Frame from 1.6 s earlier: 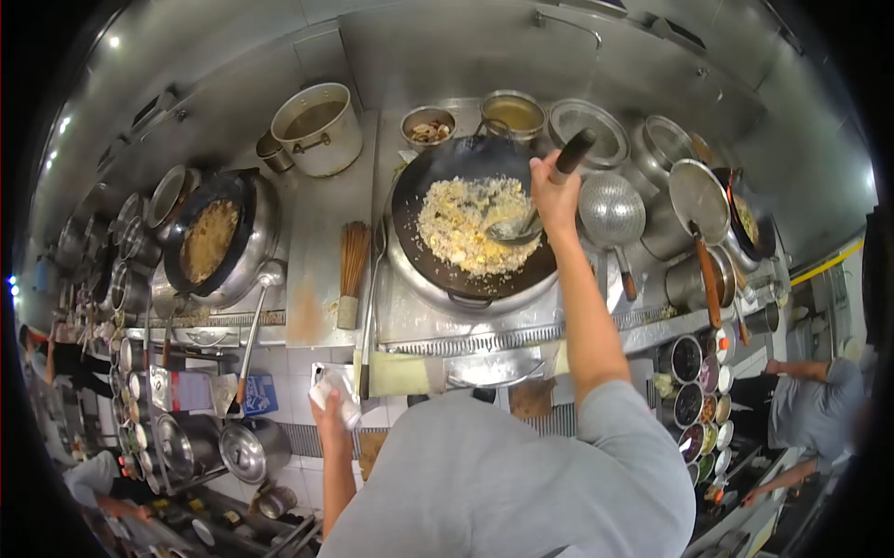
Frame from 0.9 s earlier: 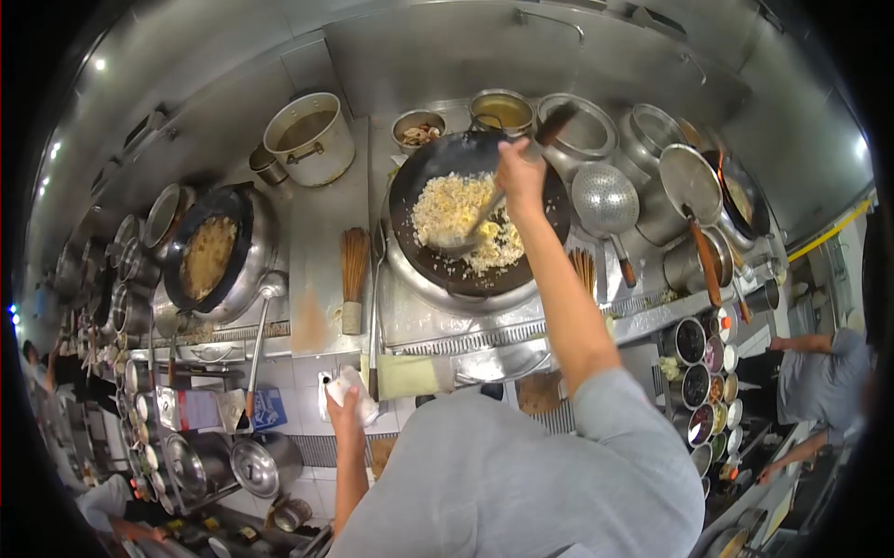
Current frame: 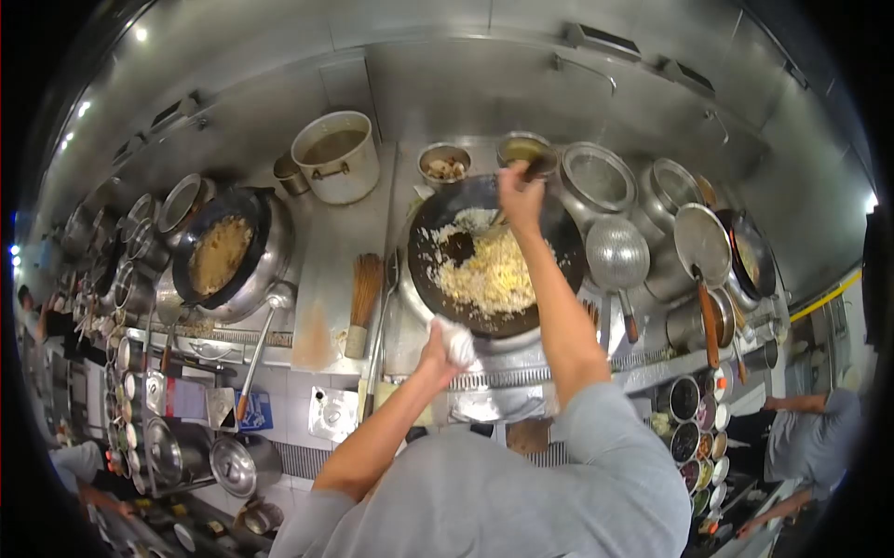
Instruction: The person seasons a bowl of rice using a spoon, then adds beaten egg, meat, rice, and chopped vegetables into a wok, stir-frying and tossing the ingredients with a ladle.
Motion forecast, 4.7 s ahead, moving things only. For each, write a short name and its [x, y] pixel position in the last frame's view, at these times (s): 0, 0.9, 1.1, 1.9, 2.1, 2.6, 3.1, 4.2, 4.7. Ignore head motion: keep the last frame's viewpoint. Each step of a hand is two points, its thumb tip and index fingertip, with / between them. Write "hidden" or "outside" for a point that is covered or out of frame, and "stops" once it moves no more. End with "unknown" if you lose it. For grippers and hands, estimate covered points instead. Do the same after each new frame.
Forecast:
large black wok: [496, 257] [475, 275] [464, 312] [494, 261] [496, 260] [496, 260] [496, 260] [491, 261] [494, 271]
long metal ladle with wooden handle: [507, 205] [545, 275] [543, 272] [515, 317] [532, 323] [531, 301] [505, 281] [507, 318] [539, 347]
white cloth: [454, 342] [462, 349] [431, 407] [450, 337] [404, 370] [355, 402] [362, 409] [459, 326] [459, 336]
left hand: [436, 318]/[460, 327] [461, 333]/[463, 330] [445, 380]/[446, 370] [455, 320]/[454, 319] [405, 355]/[410, 350] [341, 387]/[360, 381] [352, 397]/[366, 390] [461, 309]/[466, 315] [462, 332]/[463, 326]
right hand: [497, 164]/[503, 175] [549, 233]/[550, 254] [563, 233]/[568, 253] [519, 344]/[517, 329] [537, 360]/[547, 326] [529, 335]/[539, 306] [503, 304]/[510, 283] [539, 364]/[533, 329] [591, 389]/[568, 353]

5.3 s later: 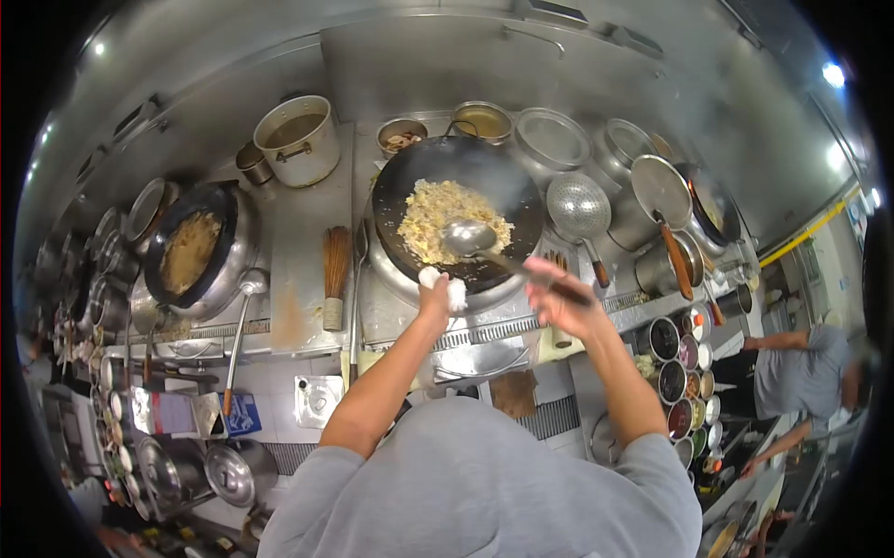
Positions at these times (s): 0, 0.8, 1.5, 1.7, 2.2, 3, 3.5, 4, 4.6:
large black wok: [458, 215] [466, 202] [467, 206] [469, 207] [456, 242] [451, 244] [459, 210] stops
long metal ladle with wooden handle: [520, 268] [479, 148] [529, 180] [550, 195] [513, 201] [546, 201] [487, 184] [476, 159] [512, 171]
white cloth: [444, 289] [324, 415] [444, 290] [446, 293] [418, 342] [410, 354] [421, 288] [330, 417] [347, 394]
left hand: [442, 275]/[441, 274] [317, 405]/[318, 397] [433, 268]/[449, 273] [443, 274]/[450, 277] [422, 324]/[421, 313] [416, 324]/[413, 311] [422, 273]/[424, 274] [330, 405]/[323, 397] [346, 382]/[337, 373]
right hand: [551, 273]/[530, 262] [479, 98]/[487, 109] [519, 137]/[526, 149] [554, 161]/[560, 176] [524, 170]/[535, 184] [569, 166]/[579, 181] [484, 139]/[495, 150] [475, 110]/[483, 120] [495, 139]/[502, 146]

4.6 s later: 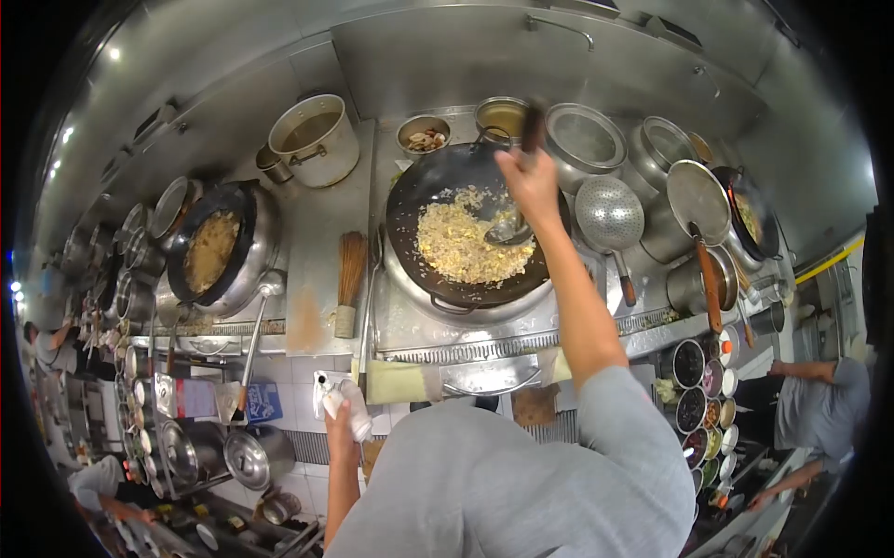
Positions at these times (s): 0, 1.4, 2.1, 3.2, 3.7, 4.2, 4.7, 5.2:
large black wok: [476, 226] [476, 226] [473, 224] [447, 266] [463, 232] [470, 224] stops
long metal ladle with wooden handle: [522, 188] [470, 160] [555, 203] [558, 280] [518, 224] [484, 178] [494, 166] [540, 229]
white cloth: [348, 409] [356, 386] [438, 311] [428, 344] [437, 304] [352, 387] [342, 396] [353, 389]
left hand: [346, 398]/[340, 387] [356, 373]/[355, 364] [441, 285]/[445, 289] [429, 333]/[432, 328] [436, 291]/[436, 286] [355, 375]/[353, 362] [342, 386]/[335, 376] [358, 373]/[348, 361]
right hand: [503, 151]/[512, 159] [458, 117]/[465, 124] [567, 172]/[570, 189] [570, 222]/[580, 244] [529, 175]/[540, 194] [481, 129]/[489, 143] [480, 134]/[485, 147] [545, 188]/[554, 207]

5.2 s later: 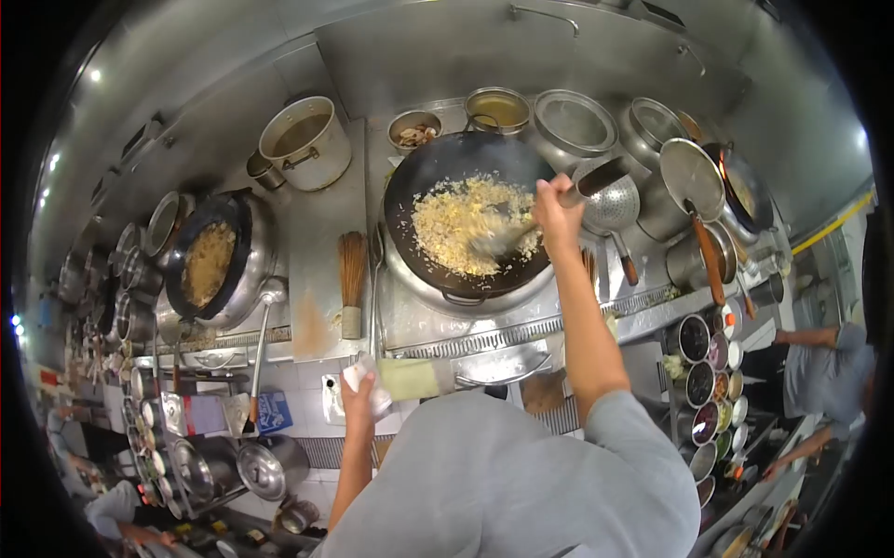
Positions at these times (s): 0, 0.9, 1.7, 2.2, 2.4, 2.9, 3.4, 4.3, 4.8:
large black wok: [472, 215] [472, 215] [468, 219] [454, 254] [455, 241] [466, 243] [473, 215] [473, 242] [479, 230]
long metal ladle with wooden handle: [545, 213] [468, 161] [559, 202] [505, 207] [543, 240] [542, 242] [507, 273] [518, 287] [525, 300]
white cloth: [367, 389] [350, 405] [445, 301] [436, 352] [442, 317] [441, 337] [443, 291] [443, 331] [449, 311]
left hand: [371, 372]/[359, 361] [351, 394]/[339, 385] [434, 269]/[452, 275] [439, 323]/[441, 319] [440, 310]/[442, 306] [440, 331]/[437, 321] [444, 275]/[441, 273] [448, 318]/[448, 311] [452, 303]/[454, 299]
right hand: [547, 173]/[557, 191] [465, 109]/[469, 123] [554, 163]/[555, 179] [521, 173]/[529, 192] [546, 191]/[555, 213] [588, 221]/[591, 232] [515, 304]/[512, 291] [575, 325]/[559, 290] [585, 344]/[565, 310]

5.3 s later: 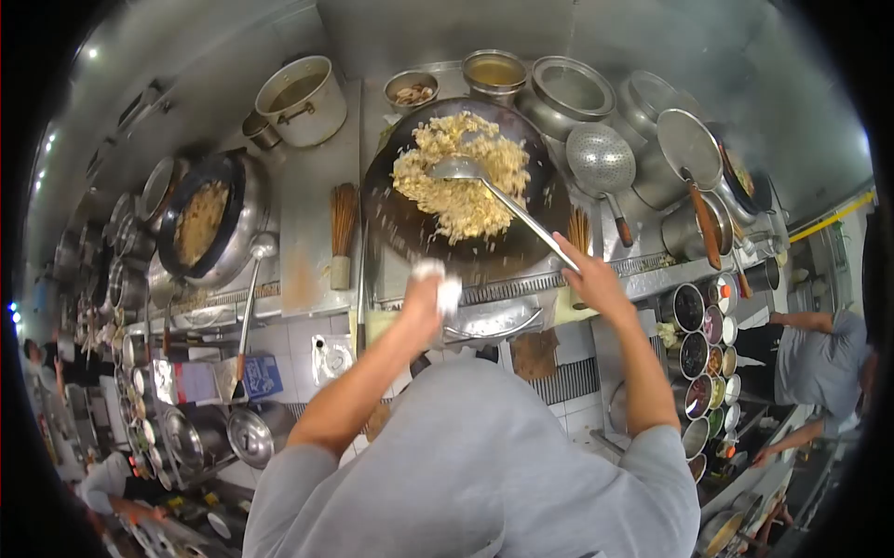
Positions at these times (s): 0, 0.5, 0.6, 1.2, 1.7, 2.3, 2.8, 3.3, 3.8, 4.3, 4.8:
large black wok: [465, 195] [459, 209] [466, 202] [487, 276] stops
long metal ladle with wooden handle: [522, 216] [547, 240] [533, 248] [524, 339] [541, 377] stops
white cloth: [437, 287] [442, 327] [448, 312] [454, 394] [431, 436] [484, 466] [423, 450] [365, 450] [374, 449] [441, 465] [525, 475]
small steel vegetable bowl: hidden hidden hidden hidden hidden outside outside [529, 392] [622, 428] outside hidden
left hand: [440, 272]/[442, 260] [449, 311]/[443, 294] [453, 308]/[444, 294] [462, 387]/[455, 373] [443, 431]/[447, 425] [496, 470]/[502, 450] [433, 459]/[430, 441] [370, 442]/[362, 431] [387, 451]/[383, 438] [485, 447]/[490, 431] [540, 474]/[536, 467]
right hand: [570, 268]/[561, 230] [579, 296]/[579, 260] [559, 316]/[567, 286] [557, 413]/[552, 380] [640, 505]/[664, 495] outside outside [568, 439]/[527, 435] [601, 465]/[605, 457] outside outside

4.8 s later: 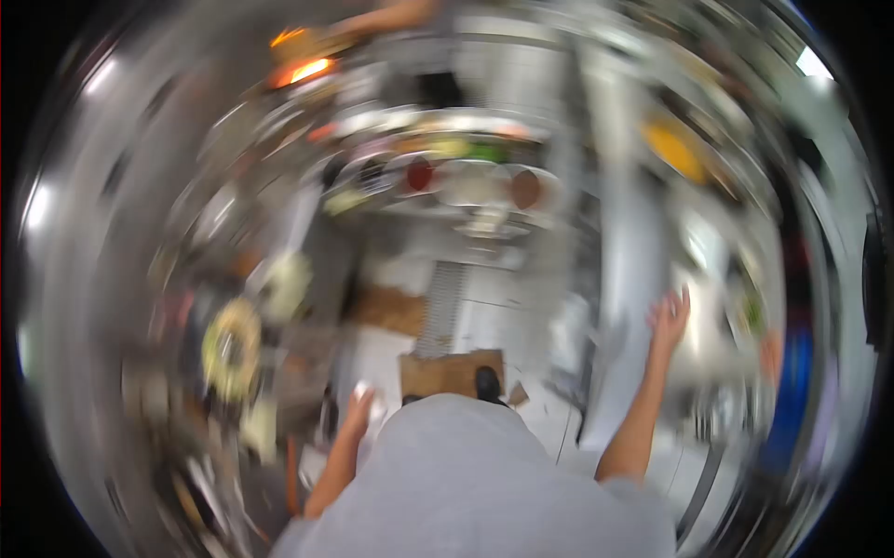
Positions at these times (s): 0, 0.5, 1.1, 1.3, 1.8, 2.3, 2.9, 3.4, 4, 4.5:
large black wok: [232, 349] [232, 349] [194, 317] [184, 323] [175, 331] [183, 330] [181, 343] [174, 331] stops
long metal ladle with wooden handle: [263, 354] [263, 355] [200, 298] [194, 291] [190, 328] [196, 307] [183, 318] [148, 309] [136, 310] [144, 298]
white cloth: [367, 400] [265, 425] [212, 369] [203, 366] [193, 370] [208, 367] [208, 390] [197, 398] [238, 492] [217, 462]
left hand: [371, 387]/[372, 386] [247, 430]/[255, 412] [203, 368]/[203, 366] [196, 361]/[196, 359] [182, 363]/[186, 362] [206, 369]/[204, 366] [199, 384]/[196, 380] [187, 394]/[191, 388] [228, 490]/[233, 492] [209, 459]/[213, 462]
right hand: [661, 302]/[682, 289] [272, 355]/[274, 349] [205, 343]/[208, 335] [188, 321]/[186, 303] [186, 323]/[174, 319] [195, 303]/[178, 301] [178, 328]/[174, 323] [108, 322]/[114, 318] [97, 319]/[101, 316] [109, 314]/[112, 312]

